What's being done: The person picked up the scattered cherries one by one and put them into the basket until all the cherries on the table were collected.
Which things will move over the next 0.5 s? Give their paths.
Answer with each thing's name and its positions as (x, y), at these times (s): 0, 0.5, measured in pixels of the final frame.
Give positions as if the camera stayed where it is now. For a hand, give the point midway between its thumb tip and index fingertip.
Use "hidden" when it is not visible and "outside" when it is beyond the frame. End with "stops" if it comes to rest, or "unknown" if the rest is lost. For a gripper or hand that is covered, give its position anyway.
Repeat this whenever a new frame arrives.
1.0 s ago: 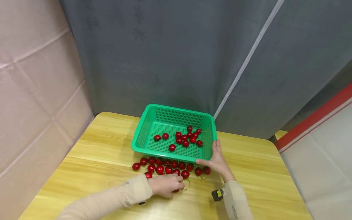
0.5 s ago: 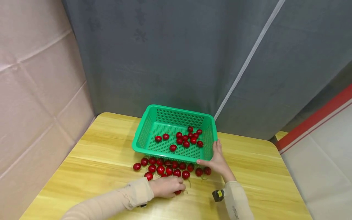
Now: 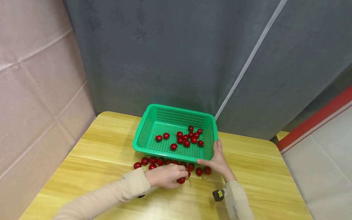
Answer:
red cherry: (181, 180) (174, 132)
left hand: (183, 183) (175, 135)

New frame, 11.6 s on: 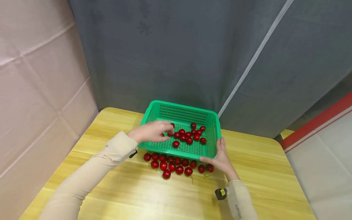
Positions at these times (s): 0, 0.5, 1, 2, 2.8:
red cherry: (167, 174) (167, 174) (166, 178) (173, 174) (172, 120)
left hand: (170, 138) (167, 176) (169, 180) (175, 178) (173, 123)

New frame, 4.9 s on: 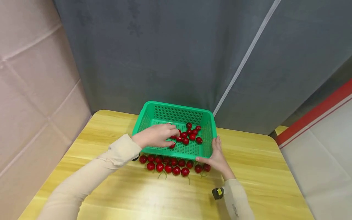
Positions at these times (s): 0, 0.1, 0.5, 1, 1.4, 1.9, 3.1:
red cherry: (185, 172) (185, 172) (185, 173) (186, 174) (186, 175) (187, 176) (166, 118)
left hand: (175, 143) (177, 152) (186, 179) (190, 178) (190, 179) (190, 179) (167, 121)

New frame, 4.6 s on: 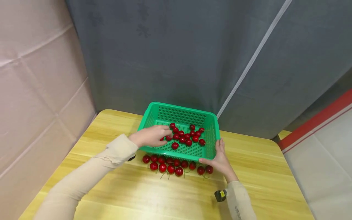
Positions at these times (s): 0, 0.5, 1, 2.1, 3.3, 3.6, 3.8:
red cherry: (146, 159) (146, 159) (146, 159) (145, 159) (159, 141) (165, 124) (165, 116)
left hand: (168, 142) (152, 167) (146, 164) (147, 162) (162, 143) (166, 127) (166, 119)

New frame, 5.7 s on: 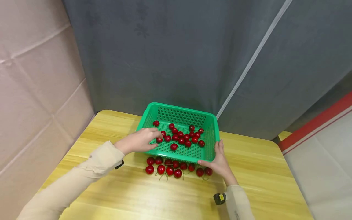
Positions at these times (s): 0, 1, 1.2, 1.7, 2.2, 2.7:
red cherry: (150, 169) (150, 170) (151, 171) (151, 170) (157, 152) (165, 124)
left hand: (159, 143) (152, 173) (152, 173) (154, 172) (159, 155) (167, 127)

